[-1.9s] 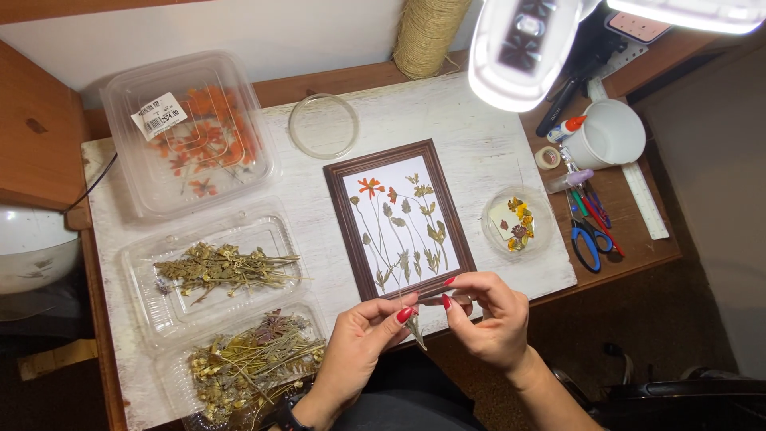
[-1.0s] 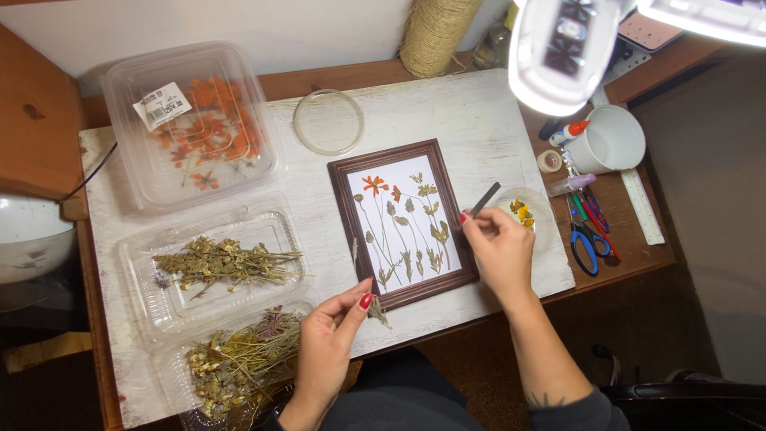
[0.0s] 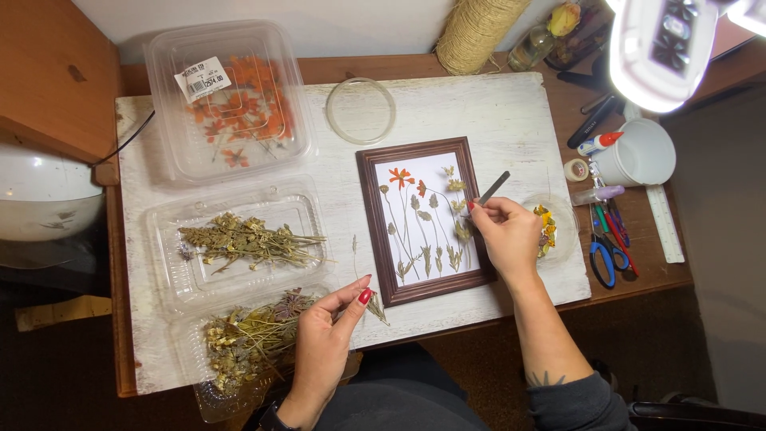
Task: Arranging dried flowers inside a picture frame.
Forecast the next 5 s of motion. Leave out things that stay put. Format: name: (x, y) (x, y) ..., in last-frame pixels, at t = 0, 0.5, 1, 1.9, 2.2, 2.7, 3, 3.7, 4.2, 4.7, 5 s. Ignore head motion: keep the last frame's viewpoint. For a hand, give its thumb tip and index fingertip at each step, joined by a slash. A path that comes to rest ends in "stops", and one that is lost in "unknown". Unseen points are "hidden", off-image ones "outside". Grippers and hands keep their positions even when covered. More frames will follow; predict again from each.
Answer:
metal tweezers: (491, 190) (328, 215) (255, 220) (436, 196) (441, 202) (431, 206) (443, 203) (524, 153) (485, 193) (423, 229) (420, 230)
dried bud stem with leafy base: (359, 283) (283, 330) (239, 340) (286, 314) (283, 319) (285, 318) (286, 318) (281, 316) (285, 314) stops
leafy dried sprig with pale blossoms: (458, 208) (324, 256) (243, 253) hidden hidden hidden hidden hidden hidden hidden hidden
large orange pressed flower: (405, 204) (405, 204) (405, 204) (405, 204) (405, 204) (405, 204) (409, 204) (497, 155) stops
left hand: (363, 297)/(371, 288) (292, 342)/(297, 322) (244, 359)/(248, 337) (294, 330)/(299, 312) (292, 334)/(298, 315) (293, 333)/(301, 317) (292, 335)/(300, 316) (293, 336)/(296, 317) (293, 332)/(300, 315) stops
right hand: (474, 206)/(479, 205) (330, 239)/(332, 231) (264, 239)/(269, 231) (425, 213)/(432, 213) (428, 221)/(435, 217) (419, 224)/(424, 219) (427, 221)/(432, 220) (508, 169)/(515, 167) (473, 203)/(479, 202) (413, 243)/(416, 236) (413, 244)/(417, 240)

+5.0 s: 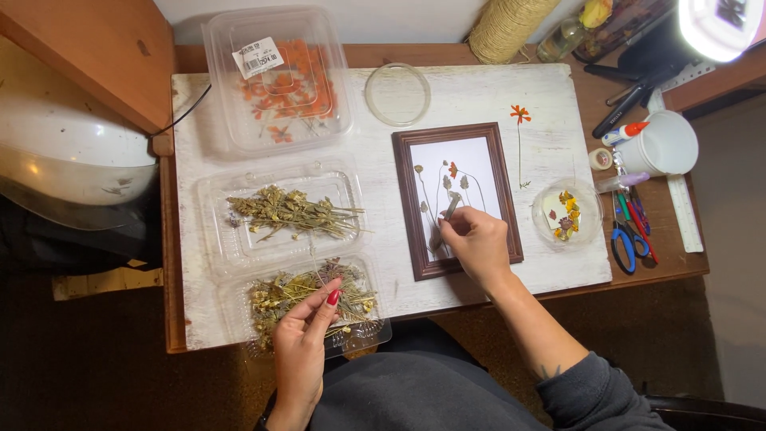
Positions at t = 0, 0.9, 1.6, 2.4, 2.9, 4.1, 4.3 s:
metal tweezers: (451, 208) (373, 220) (361, 192) (558, 112) (561, 113) (463, 170) (463, 170)
dried bud stem with leafy base: (326, 285) (309, 289) (289, 307) (311, 286) stops
large orange pressed flower: (519, 139) (519, 139) (519, 139) (519, 139) (529, 141) (438, 189) (438, 191)
thin dried stem with round bud: (427, 201) (352, 223) (330, 215) hidden hidden hidden hidden
left hand: (332, 299)/(337, 283) (317, 305)/(322, 286) (291, 320)/(295, 300) (314, 297)/(319, 283) stops
right hand: (444, 222)/(448, 218) (371, 230)/(373, 226) (355, 214)/(355, 206) (541, 130)/(552, 130) (543, 130)/(552, 131) (451, 184)/(459, 180) (450, 186)/(457, 183)

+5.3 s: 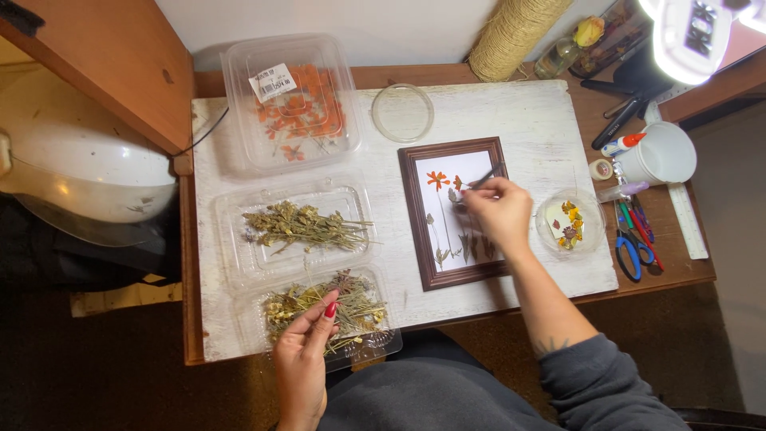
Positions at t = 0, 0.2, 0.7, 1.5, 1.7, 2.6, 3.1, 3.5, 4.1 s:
metal tweezers: (481, 181) (537, 183) (515, 173) (511, 171) (515, 170) (515, 169) (509, 166) stops
dried bud stem with leafy base: (324, 299) (340, 291) (367, 285) (355, 288) stops
small orange flower with curved stem: (457, 182) (457, 182) (457, 182) (466, 184) (472, 181) (477, 177) stops
left hand: (329, 313)/(333, 295) (344, 304)/(348, 289) (371, 294)/(377, 290) (360, 302)/(364, 291) (359, 303)/(363, 292) (358, 306)/(361, 295) (357, 305)/(362, 295) (358, 307)/(364, 299) (359, 307)/(365, 301)
right hand: (468, 193)/(472, 190) (517, 190)/(520, 184) (504, 187)/(512, 182) (502, 186)/(508, 184) (507, 184)/(514, 180) (508, 181)/(514, 175) (502, 179)/(508, 176) (498, 179)/(504, 174) (496, 180)/(502, 176)

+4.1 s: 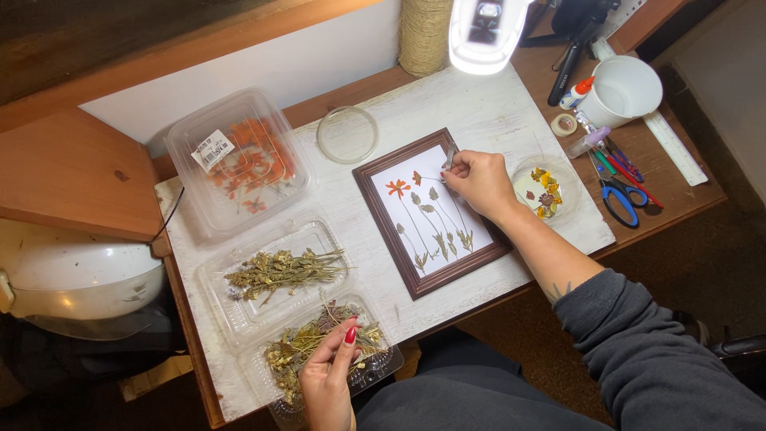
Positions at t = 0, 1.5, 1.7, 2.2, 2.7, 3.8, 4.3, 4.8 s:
metal tweezers: (449, 160) (481, 232) (478, 233) (481, 218) (482, 170) (450, 172) (454, 178) (456, 177)
dried bud stem with leafy base: (341, 324) (441, 253) (440, 253) (451, 251) (469, 209) (453, 204) (453, 215) (452, 213)
left hand: (349, 336)/(354, 328) (432, 259)/(431, 253) (433, 259)/(432, 252) (443, 265)/(440, 252) (437, 279)/(436, 265) (488, 290)/(464, 241) (471, 284)/(445, 241) (482, 289)/(458, 244)
right hand: (444, 175)/(449, 169) (461, 250)/(463, 237) (458, 250)/(460, 239) (467, 239)/(462, 230) (482, 194)/(476, 189) (455, 193)/(459, 186) (455, 199)/(465, 192) (459, 198)/(464, 190)

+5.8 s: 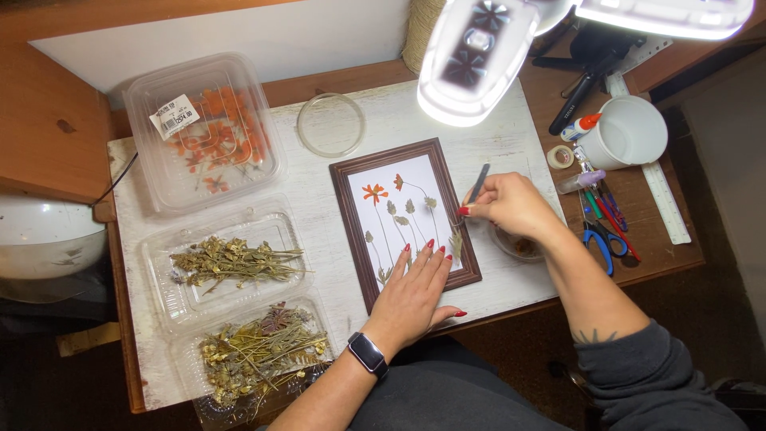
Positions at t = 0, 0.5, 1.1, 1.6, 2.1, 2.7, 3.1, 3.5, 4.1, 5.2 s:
metal tweezers: (476, 189) (507, 193) (474, 177) (468, 176) (474, 178) (478, 181) (503, 176) (520, 202) (510, 248) (445, 176)
dried bud stem with leafy base: (452, 225) (471, 230) (447, 209) (443, 207) (444, 203) (450, 202) (441, 198) (441, 198) (441, 198) (447, 204)
left hand: (459, 312)/(445, 256) (448, 281)/(440, 218) (449, 291)/(441, 224) (440, 309)/(421, 243) (389, 326)/(361, 270) (368, 335)/(339, 279) (237, 350)/(223, 323) (121, 373)/(111, 375) (144, 356)/(141, 349) unknown
right hand: (469, 212)/(469, 206) (495, 214)/(494, 207) (467, 197)/(477, 196) (459, 195)/(466, 189) (463, 193)/(470, 193) (467, 194)/(479, 195) (486, 189)/(491, 180) (499, 213)/(504, 205) (494, 251)/(497, 247) (441, 190)/(451, 188)

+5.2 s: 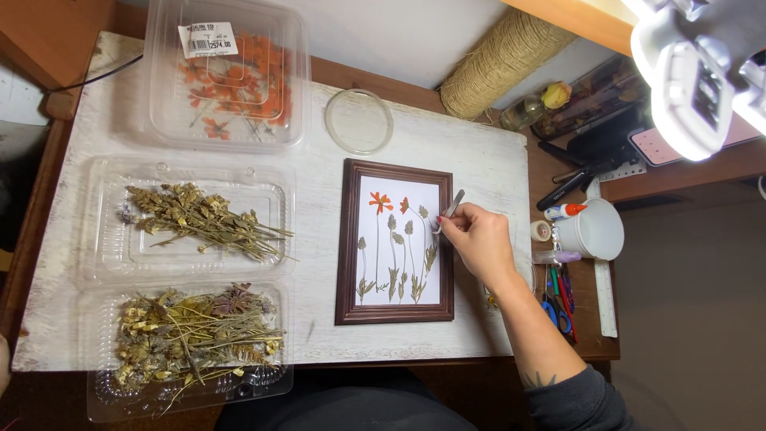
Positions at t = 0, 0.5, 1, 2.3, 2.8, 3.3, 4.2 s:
right hand: (443, 219)/(452, 222) (444, 219)/(451, 221) (445, 212)/(453, 218) (439, 211)/(447, 214) (438, 206)/(448, 212) (438, 204)/(448, 210) (430, 222)/(440, 223)

